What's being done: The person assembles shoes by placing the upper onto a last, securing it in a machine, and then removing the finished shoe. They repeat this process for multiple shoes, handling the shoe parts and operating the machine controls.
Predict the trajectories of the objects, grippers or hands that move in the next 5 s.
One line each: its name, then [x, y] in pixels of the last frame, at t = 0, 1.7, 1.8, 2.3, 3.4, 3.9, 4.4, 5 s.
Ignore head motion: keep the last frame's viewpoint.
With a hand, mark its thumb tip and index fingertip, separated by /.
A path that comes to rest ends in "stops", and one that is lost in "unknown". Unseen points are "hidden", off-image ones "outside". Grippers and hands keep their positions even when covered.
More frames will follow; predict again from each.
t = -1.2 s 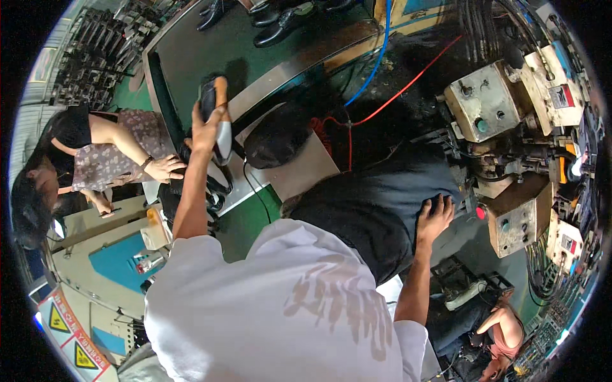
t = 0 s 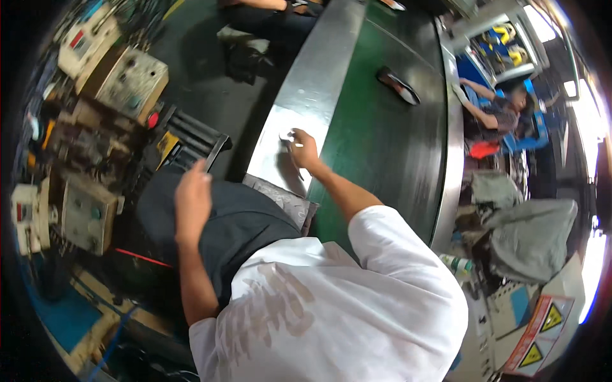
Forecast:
black shoe on last with tan and white bottom: [398, 86] [372, 136] [366, 137] [166, 208] [151, 238] [128, 248] [136, 223] [157, 219]
left hand: [206, 179]/[204, 166] [282, 164]/[279, 148] [285, 158]/[281, 144] [157, 166]/[155, 155] [184, 206]/[160, 188] [195, 241]/[137, 204] [144, 210]/[112, 185] [150, 192]/[140, 184]
right hand: [295, 143]/[296, 132] [362, 143]/[377, 133] [360, 148]/[374, 138] [205, 199]/[208, 174] [212, 229]/[213, 190] [203, 227]/[180, 183] [191, 228]/[172, 180] [202, 186]/[198, 194]

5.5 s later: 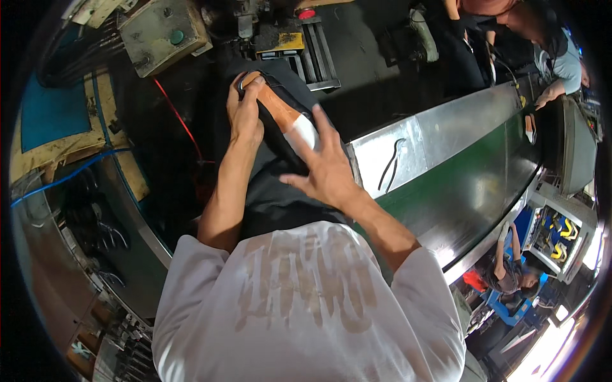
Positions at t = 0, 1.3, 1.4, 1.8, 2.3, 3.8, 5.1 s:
black shoe on last with tan and white bottom: hidden [177, 62] [185, 89] [217, 122] [226, 118] [138, 242] hidden
black shoe on last with tan and white bottom: [281, 115] outside outside outside outside hidden hidden
left hand: [258, 79]/[250, 72] [159, 72]/[183, 59] [173, 101]/[189, 85] [206, 127]/[210, 114] [216, 119]/[214, 105] [166, 246]/[139, 256] [297, 135]/[302, 113]
right hand: [292, 167]/[295, 123] outside outside outside outside [265, 76]/[258, 62] [386, 137]/[390, 127]

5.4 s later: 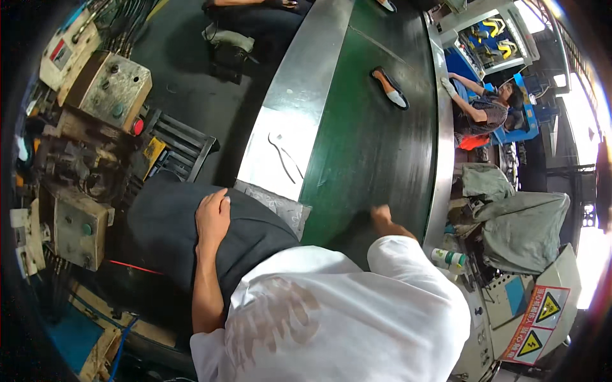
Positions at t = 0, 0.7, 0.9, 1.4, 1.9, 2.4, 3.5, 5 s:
black shoe on last with tan and white bottom: hidden hidden hidden hidden hidden [28, 166] outside hidden
left hand: [234, 198]/[233, 190] [226, 198]/[226, 189] [226, 196]/[225, 187] [98, 229]/[97, 220] [34, 181]/[42, 179] [38, 169]/[31, 166] [254, 380]/outside [47, 274]/[40, 285]
right hand: [380, 208]/[383, 210] [356, 206]/[365, 206] [328, 149]/[333, 136] [154, 214]/[144, 195] [151, 211]/[142, 195] [151, 209]/[142, 193] [146, 200]/[132, 187] [156, 202]/[147, 187]

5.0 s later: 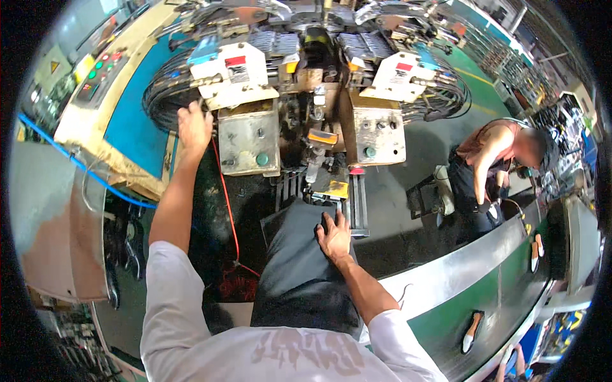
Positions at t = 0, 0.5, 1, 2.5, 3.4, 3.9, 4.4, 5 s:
left hand: [209, 114]/[194, 103] [207, 112]/[194, 101] [204, 115]/[205, 102] [200, 108]/[200, 101] [200, 102]/[201, 95] [198, 104]/[198, 95] [201, 104]/[198, 93] [204, 107]/[202, 97]

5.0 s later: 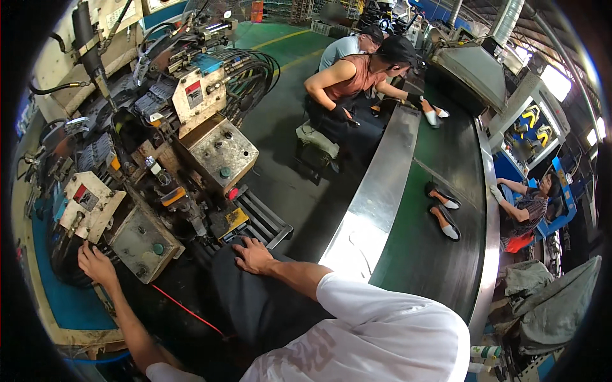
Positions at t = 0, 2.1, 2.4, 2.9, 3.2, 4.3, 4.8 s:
left hand: [92, 248]/[84, 241] [91, 248]/[85, 242] [90, 248]/[84, 241] [91, 247]/[84, 241] [91, 248]/[85, 241] [85, 247]/[80, 241] [125, 270]/[118, 254]
right hand: [237, 260]/[234, 246] [239, 259]/[236, 244] [239, 259]/[236, 244] [239, 259]/[236, 244] [239, 259]/[236, 244] [329, 240]/[328, 229] [441, 242]/[452, 227]

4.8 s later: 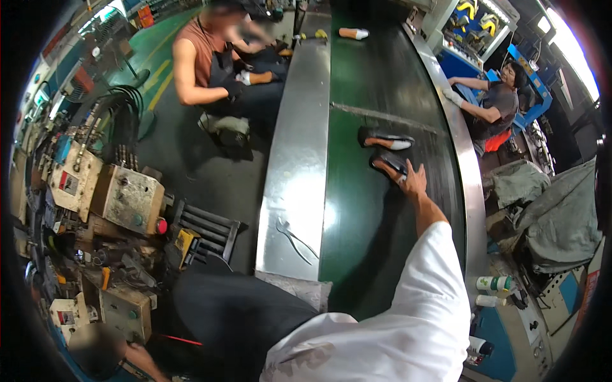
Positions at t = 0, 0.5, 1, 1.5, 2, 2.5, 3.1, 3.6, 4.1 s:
black shoe on last with tan and white bottom: [393, 171] [379, 183] [255, 257] [187, 330] [192, 327] [107, 316] [81, 266] [82, 263] [70, 251]
left hand: [127, 346]/[115, 338] [158, 327]/[150, 319] [203, 254]/[192, 233] [175, 305]/[177, 301] [179, 307]/[178, 299] [183, 309]/[174, 307] [179, 280]/[172, 276] [175, 281]/[169, 278] [171, 292]/[165, 288]
right hand: [400, 180]/[407, 158] [375, 190]/[397, 174] [272, 257]/[283, 228] [241, 325]/[210, 322] [244, 325]/[218, 329] [153, 316]/[127, 313] [103, 282]/[84, 275] [103, 280]/[85, 277] [81, 270]/[69, 265]

